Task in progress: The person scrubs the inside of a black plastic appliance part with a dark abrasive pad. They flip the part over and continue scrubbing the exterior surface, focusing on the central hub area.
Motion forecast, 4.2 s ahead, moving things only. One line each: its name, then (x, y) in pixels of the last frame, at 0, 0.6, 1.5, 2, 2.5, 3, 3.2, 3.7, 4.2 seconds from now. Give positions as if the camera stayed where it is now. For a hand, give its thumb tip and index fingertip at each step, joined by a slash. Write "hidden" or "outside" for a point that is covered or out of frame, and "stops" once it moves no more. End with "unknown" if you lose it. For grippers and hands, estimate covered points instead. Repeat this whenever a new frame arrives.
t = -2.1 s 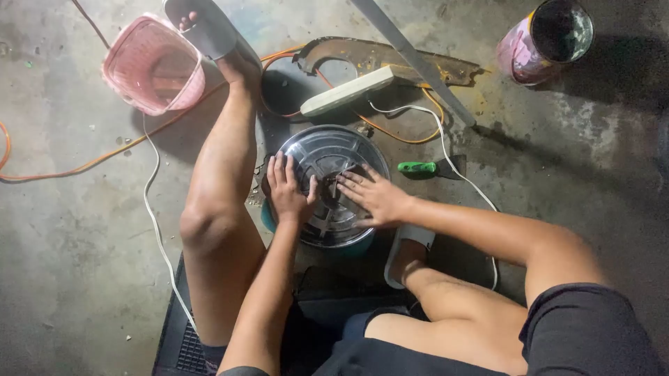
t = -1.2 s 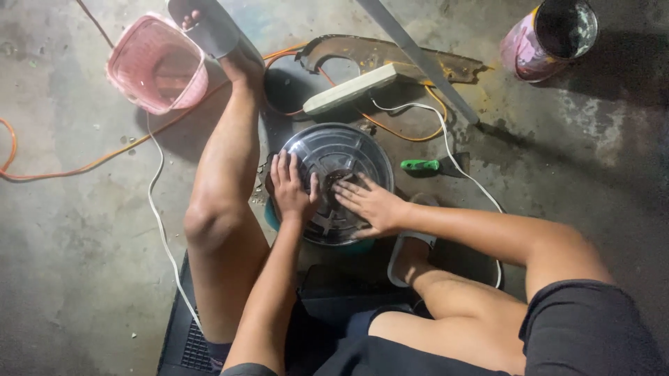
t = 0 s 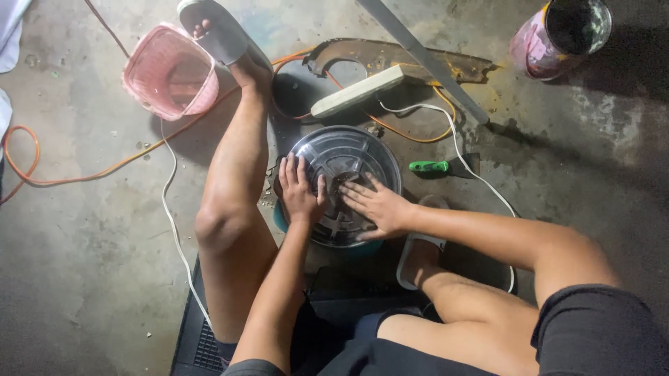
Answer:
dark abrasive pad: (352, 192) (363, 195) (359, 197) (355, 190) (352, 187) (351, 187) (364, 195) stops
right hand: (360, 241)/(344, 197) (372, 234)/(354, 195) (366, 240)/(350, 200) (361, 236)/(347, 197) (359, 232)/(345, 195) (358, 232)/(344, 193) (369, 241)/(353, 199) (375, 250)/(356, 200) (369, 250)/(353, 200)

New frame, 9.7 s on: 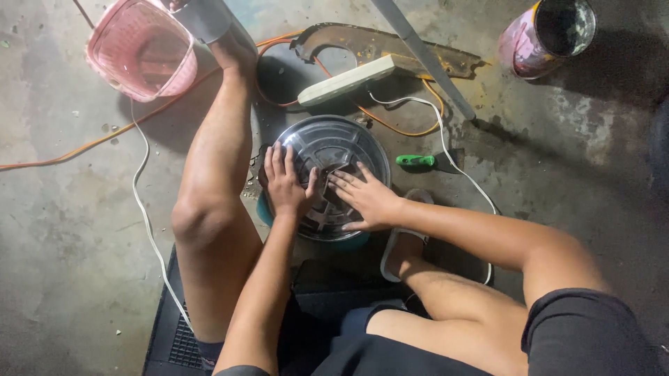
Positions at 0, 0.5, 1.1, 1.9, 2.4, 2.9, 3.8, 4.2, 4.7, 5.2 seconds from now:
dark abrasive pad: (341, 182) (342, 186) (354, 195) (347, 188) (354, 188) (355, 190) (342, 187) stops
right hand: (346, 230)/(333, 185) (347, 232)/(336, 188) (358, 241)/(345, 195) (349, 234)/(339, 191) (358, 231)/(344, 191) (355, 234)/(343, 194) (346, 231)/(336, 192) stops

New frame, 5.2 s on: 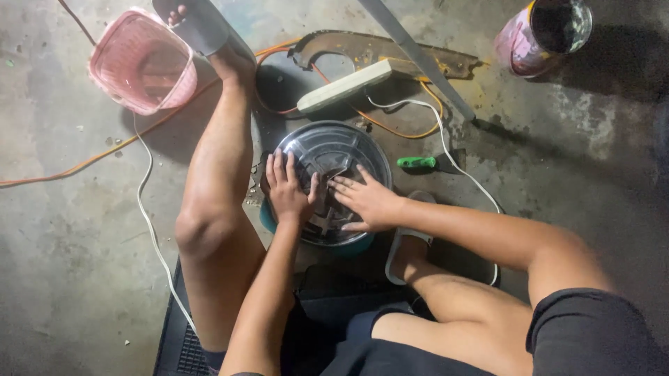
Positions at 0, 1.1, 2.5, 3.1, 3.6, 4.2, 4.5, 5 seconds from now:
dark abrasive pad: (342, 187) (354, 194) (356, 191) (358, 193) (352, 191) (341, 184) (353, 189) (369, 195)
right hand: (346, 230)/(337, 192) (359, 238)/(345, 197) (361, 237)/(346, 196) (361, 236)/(346, 195) (354, 233)/(342, 194) (343, 227)/(334, 189) (357, 230)/(344, 192) (371, 238)/(358, 199)

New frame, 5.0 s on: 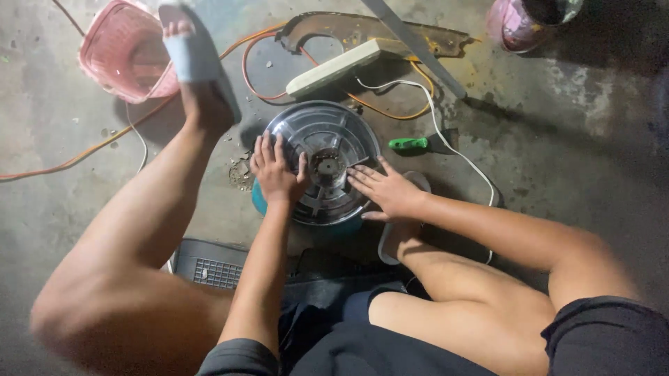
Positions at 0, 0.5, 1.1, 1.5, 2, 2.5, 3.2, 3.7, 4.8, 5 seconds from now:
round black plastic appliance part: (320, 163) (319, 164) (324, 164) (330, 161) (316, 140) (317, 112) (333, 118) (332, 149) stops
dark abrasive pad: (361, 173) (367, 177) (404, 170) (407, 169) (403, 134) (420, 112) (429, 82) (413, 117) (394, 127) (353, 164)
left hand: (305, 156)/(280, 136) (302, 155)/(278, 135) (290, 150)/(267, 133) (276, 145)/(264, 137) (246, 134)/(246, 134) (316, 153)/(313, 159) (313, 185)/(305, 205) (321, 205)/(315, 225) (330, 212)/(324, 213) (330, 213)/(322, 212)
right hand: (365, 216)/(350, 178) (375, 193)/(355, 180) (394, 159)/(396, 156) (385, 150)/(396, 150) (385, 121)/(391, 117) (378, 108)/(365, 88) (402, 90)/(396, 73) (395, 119)/(390, 97) (392, 131)/(388, 115) (365, 178)/(347, 173)

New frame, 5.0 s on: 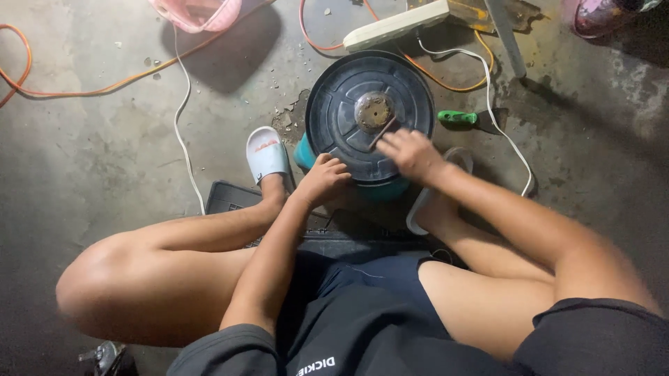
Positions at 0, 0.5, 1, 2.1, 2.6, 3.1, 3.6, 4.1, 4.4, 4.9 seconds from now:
dark abrasive pad: (385, 135) (365, 146) (370, 154) (353, 142) (351, 145) (350, 142) (340, 137) (340, 143) (347, 155) (352, 158)
left hand: (354, 180)/(347, 179) (309, 114)/(302, 101) (304, 117)/(301, 99) (306, 113)/(303, 97) (306, 120)/(303, 103) (305, 121)/(303, 104) (304, 121)/(302, 104) (304, 121)/(302, 104) (303, 121)/(304, 105) (299, 123)/(304, 106)
right hand: (394, 151)/(376, 143) (365, 178)/(357, 156) (358, 191)/(361, 162) (333, 181)/(345, 151) (339, 185)/(344, 152) (335, 181)/(340, 150) (325, 177)/(331, 147) (323, 180)/(327, 151) (336, 194)/(339, 163) (342, 195)/(344, 166)

